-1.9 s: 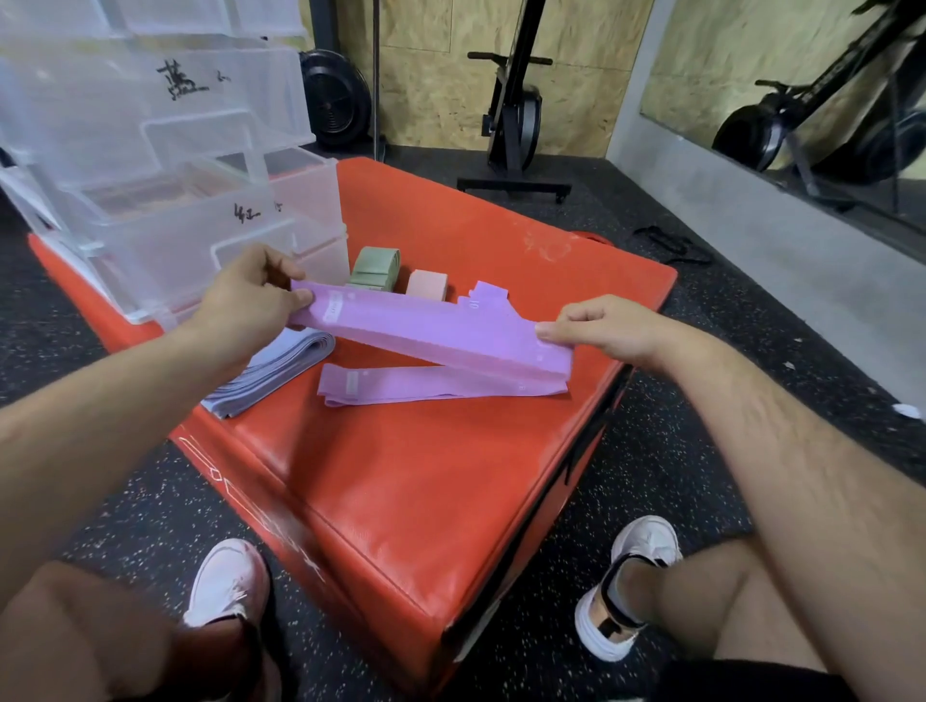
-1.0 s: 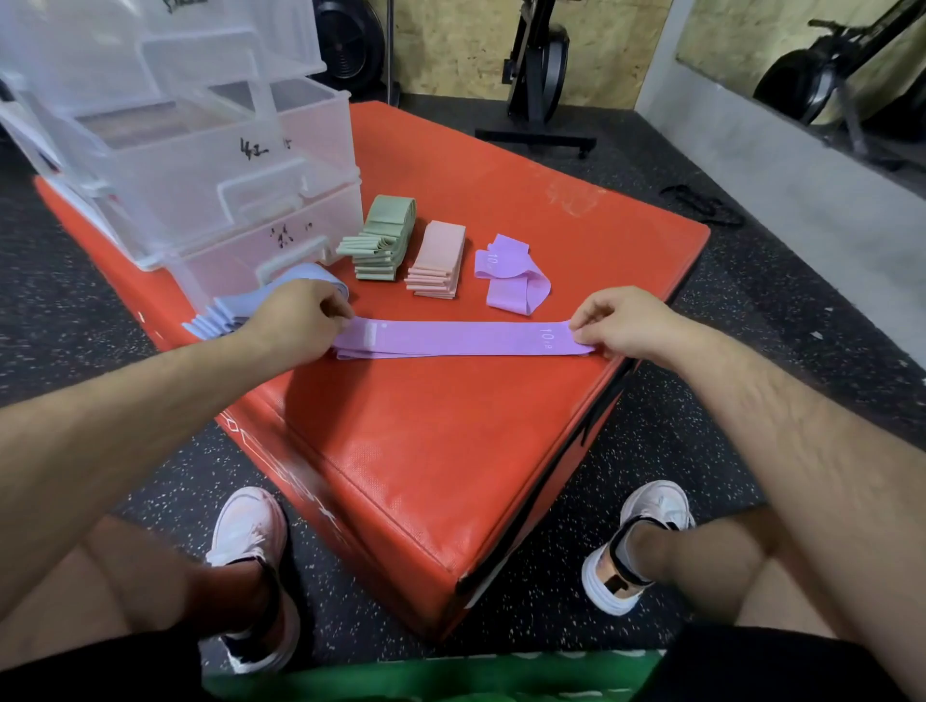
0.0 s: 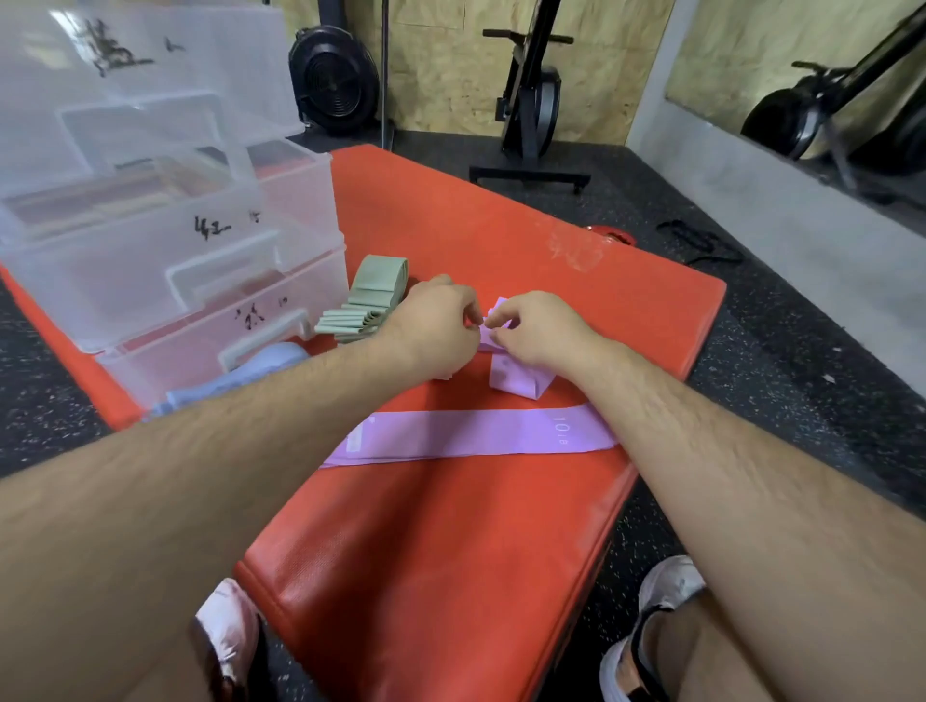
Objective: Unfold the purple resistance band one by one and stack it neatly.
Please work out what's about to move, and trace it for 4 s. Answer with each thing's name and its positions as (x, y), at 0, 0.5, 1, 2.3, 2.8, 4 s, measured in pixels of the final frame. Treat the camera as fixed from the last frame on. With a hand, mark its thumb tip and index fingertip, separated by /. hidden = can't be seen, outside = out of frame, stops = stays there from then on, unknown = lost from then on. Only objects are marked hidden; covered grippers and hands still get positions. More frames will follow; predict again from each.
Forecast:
purple resistance band: (515, 368) (507, 372) (488, 332) (448, 305) (458, 340) (491, 386)
left hand: (464, 324)/(476, 324) (439, 318)/(448, 322) (487, 233)/(488, 270) (342, 204)/(344, 243) (429, 228)/(432, 260) (456, 256)/(458, 271)
right hand: (494, 335)/(486, 328) (494, 316)/(501, 335) (509, 261)/(498, 270) (546, 340)/(550, 311) (468, 332)/(465, 295) (451, 310)/(461, 310)

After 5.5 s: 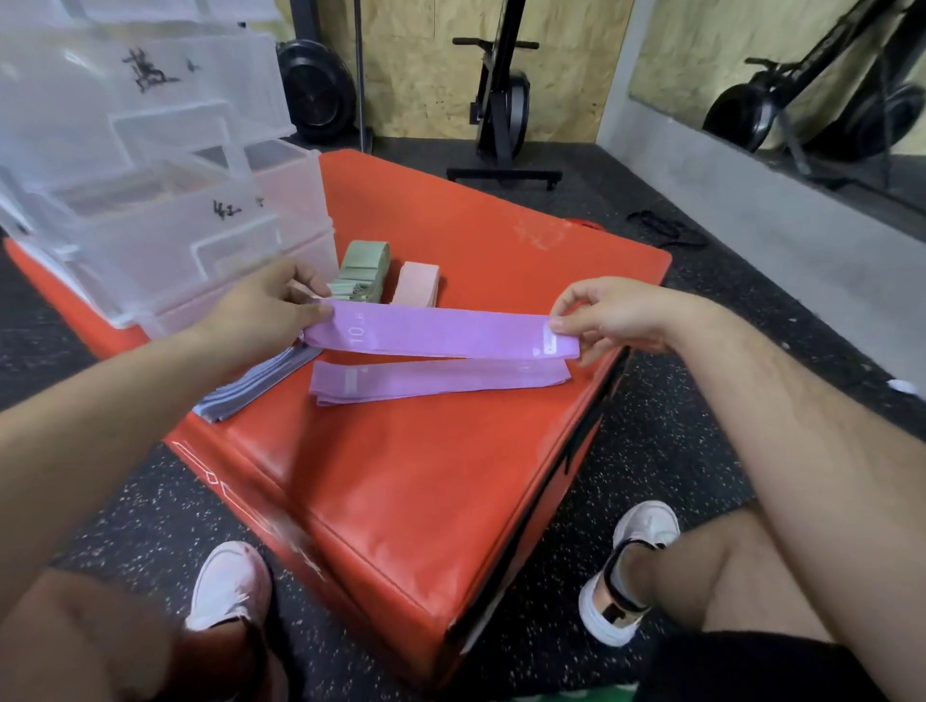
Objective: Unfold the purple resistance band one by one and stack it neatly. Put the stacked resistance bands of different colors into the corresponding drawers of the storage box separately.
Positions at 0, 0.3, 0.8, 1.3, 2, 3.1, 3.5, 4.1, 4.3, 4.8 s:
purple resistance band: (441, 331) (446, 360) (448, 372) (474, 371) (506, 368) (450, 372) stops
stack of purple resistance bands: (441, 388) (441, 388) (441, 388) (468, 375) (501, 370) (425, 360) stops
stack of green resistance bands: (360, 272) (360, 272) (360, 272) (360, 272) (360, 272) (360, 272) (360, 272) (355, 241) (353, 251) (348, 240)
left hand: (326, 308)/(322, 298) (338, 349)/(338, 344) (334, 370)/(336, 374) (447, 394)/(452, 377) (478, 392)/(476, 386) (366, 351)/(370, 336) (335, 311)/(348, 282) (364, 310)/(365, 275) (365, 311)/(357, 289) (380, 296)/(352, 292)
right hand: (552, 330)/(553, 327) (554, 349)/(552, 329) (542, 361)/(554, 345) (542, 368)/(553, 363) (524, 326)/(530, 317) (417, 309)/(385, 318) (409, 245)/(389, 249) (385, 238)/(386, 226) (373, 252)/(390, 243) (352, 259)/(369, 243)

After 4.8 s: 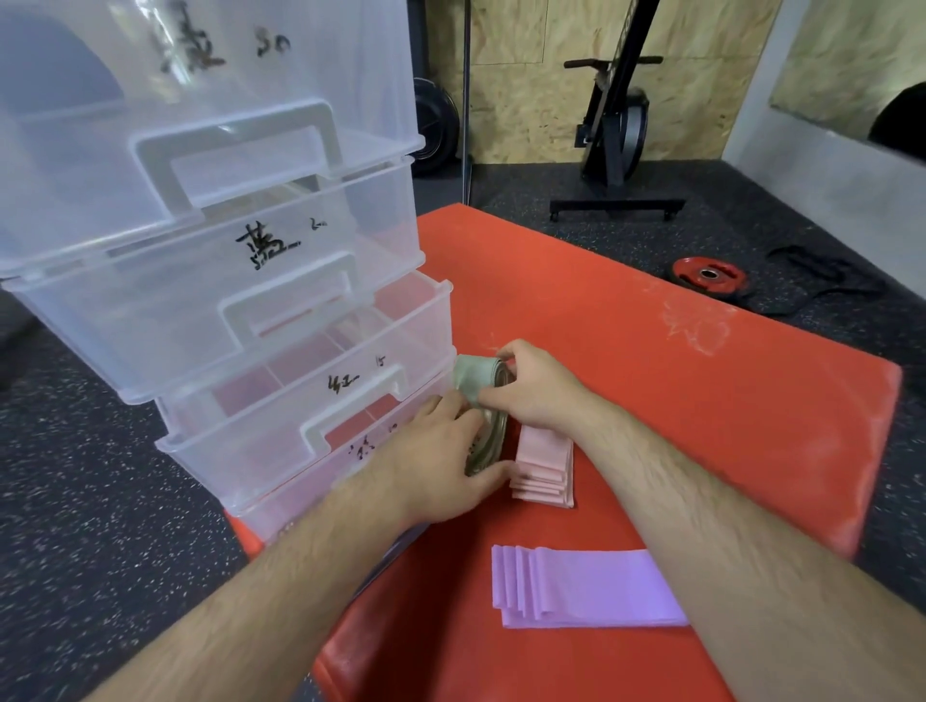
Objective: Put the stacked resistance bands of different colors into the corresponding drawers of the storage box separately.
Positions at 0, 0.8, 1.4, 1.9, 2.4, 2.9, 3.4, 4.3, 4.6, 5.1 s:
stack of green resistance bands: (482, 405) (493, 289) (341, 173) outside (169, 154) (110, 120) stops
stack of blue resistance bands: (398, 547) (398, 547) (398, 547) (398, 547) (398, 547) (398, 547) (398, 547) (385, 511) (384, 534) (367, 556)
clear plastic drawer marked 绿 (green): (217, 109) (217, 109) (217, 109) (217, 109) (217, 109) (181, 77) (125, 60) (163, 94) stops
left hand: (513, 466)/(474, 441) (513, 322)/(487, 274) (281, 197)/(243, 53) outside (133, 57)/(185, 40) (142, 260)/(110, 175) (162, 162)/(135, 65) (378, 569)/(368, 534) (361, 569)/(360, 534) (353, 625)/(332, 576)
right hand: (475, 397)/(492, 362) (533, 266)/(528, 201) (478, 178)/outside outside (218, 30)/(202, 15) (242, 139)/(228, 61) (227, 168)/(183, 104) (397, 491)/(408, 463) (403, 528)/(403, 511) (420, 557)/(397, 523)

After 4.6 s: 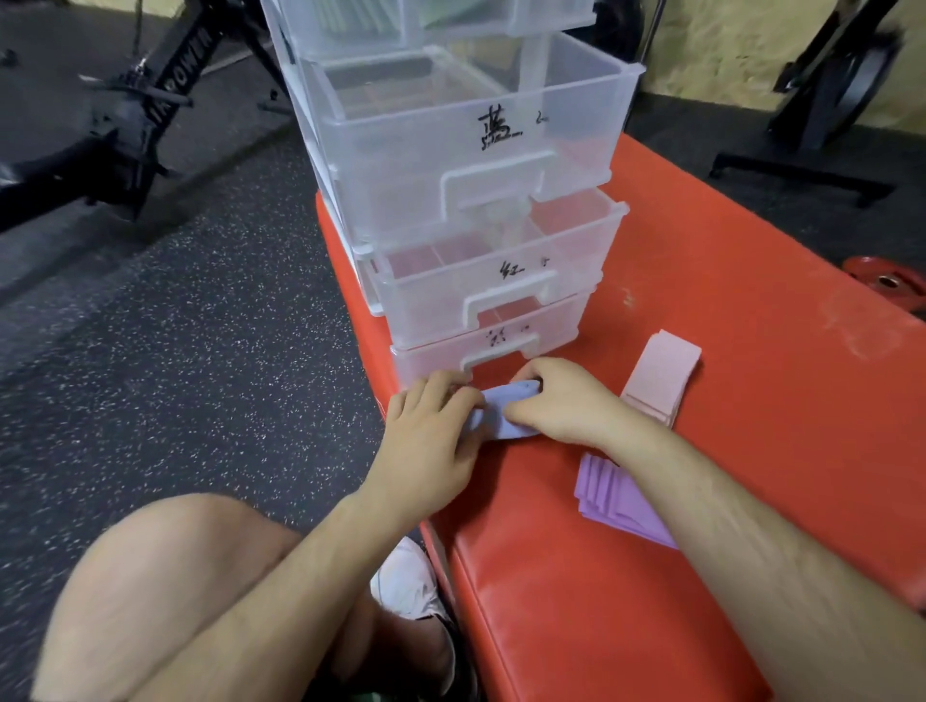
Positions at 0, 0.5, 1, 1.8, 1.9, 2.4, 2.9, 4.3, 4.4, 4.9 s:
stack of blue resistance bands: (495, 411) (494, 417) outside (452, 145) (442, 160) (405, 133) stops
stack of pink resistance bands: (661, 376) (661, 376) (661, 376) (661, 376) (661, 376) (661, 376) (661, 376) (705, 335) (711, 320) (515, 173)
clear plastic drawer marked 蓝 (blue): (485, 152) (485, 152) (485, 152) (485, 152) (485, 152) (481, 148) (449, 108) stops
left hand: (474, 429)/(479, 403) (471, 460)/(462, 421) (444, 50)/outside (418, 104)/(458, 104) (423, 107)/(450, 109) (434, 258)/(439, 185) (478, 241)/(487, 164) (676, 363)/(662, 348) (665, 350)/(653, 341) (459, 183)/(470, 142)
right hand: (514, 411)/(514, 399) (544, 426)/(532, 396) (615, 10)/outside (530, 106)/(498, 118) (517, 98)/(500, 102) (520, 217)/(509, 158) (533, 242)/(503, 162) (744, 328)/(760, 331) (753, 329)/(754, 309) (572, 187)/(565, 154)

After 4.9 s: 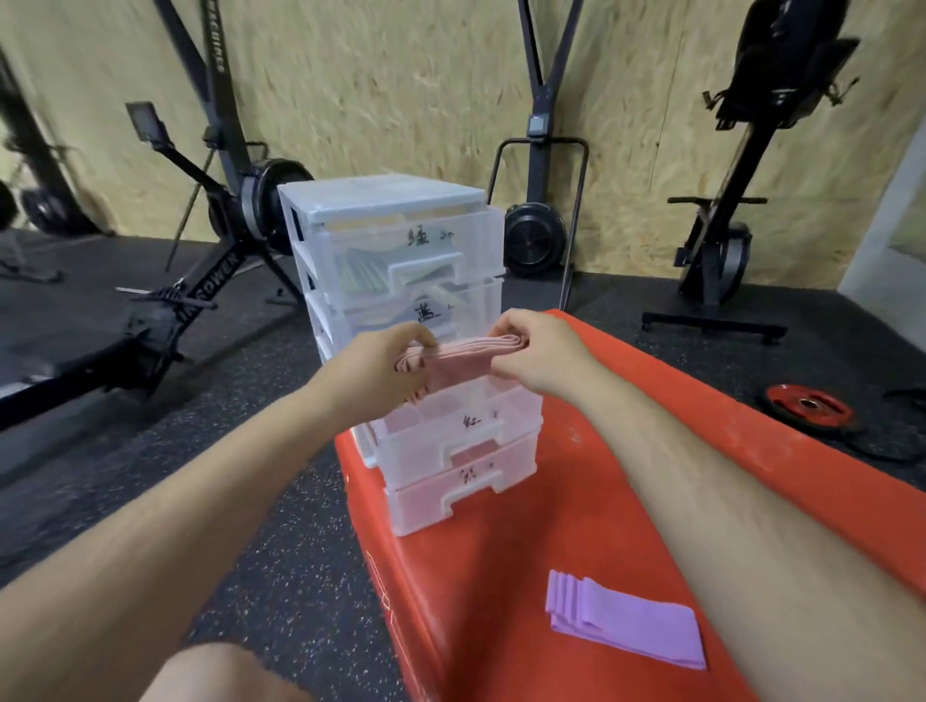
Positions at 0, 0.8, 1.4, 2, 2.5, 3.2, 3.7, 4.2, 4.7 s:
stack of purple resistance bands: (625, 620) (625, 620) (625, 620) (625, 620) (636, 627) (459, 440) (341, 405) stops
stack of pink resistance bands: (463, 362) (399, 394) stops
clear plastic drawer marked 红 (red): (466, 427) (468, 428) (430, 386) stops
clear plastic drawer marked 紫 (purple): (466, 482) (466, 482) (466, 482) (466, 482) (466, 482) (466, 482) (456, 476) (434, 438) (412, 434)
left hand: (429, 371)/(434, 348) (433, 455)/(435, 441) (438, 440)/(425, 397) (589, 583)/(592, 538) (606, 622)/(604, 571) (433, 454)/(442, 432) (359, 432)/(362, 430) (372, 455)/(362, 412) (356, 421)/(343, 394)
right hand: (499, 367)/(492, 349) (496, 432)/(489, 420) (457, 418)/(446, 377) (628, 598)/(619, 544) (680, 623)/(660, 590) (523, 437)/(503, 428) (455, 494)/(456, 471) (394, 492)/(399, 454) (399, 476)/(394, 444)

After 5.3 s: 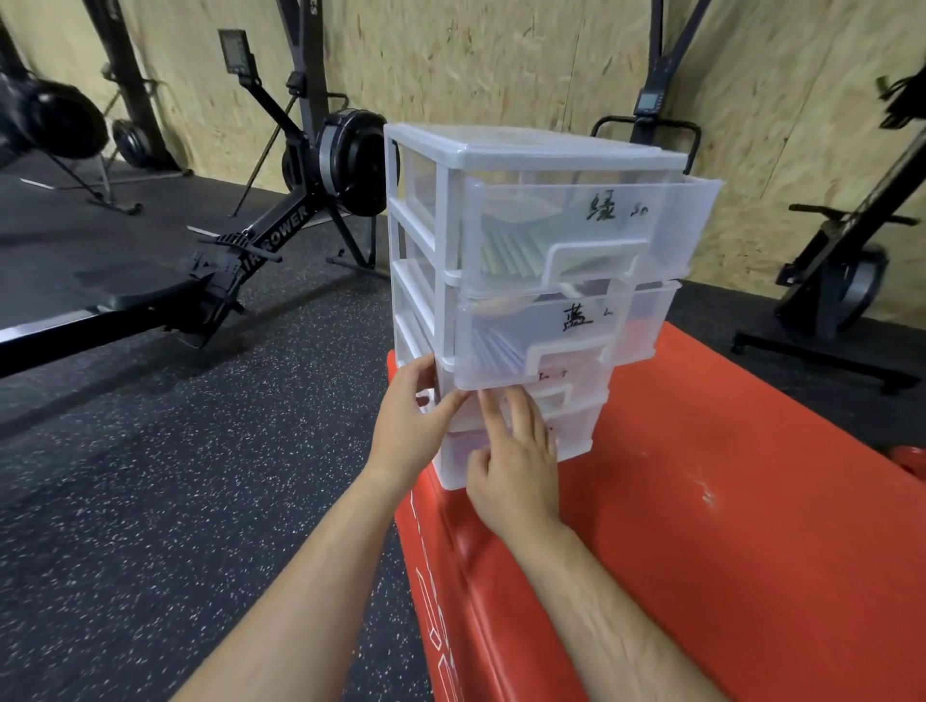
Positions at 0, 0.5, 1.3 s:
clear plastic drawer marked 绿 (green): (593, 232) (593, 232) (575, 225)
clear plastic drawer marked 蓝 (blue): (572, 333) (558, 322) (617, 301)
clear plastic drawer marked 红 (red): (538, 388) (594, 378) (594, 378)
left hand: (473, 386)/(453, 358) (483, 326)/(449, 287) (496, 218)/(435, 117)
right hand: (490, 459)/(486, 390) (506, 414)/(503, 330) (521, 302)/(510, 193)

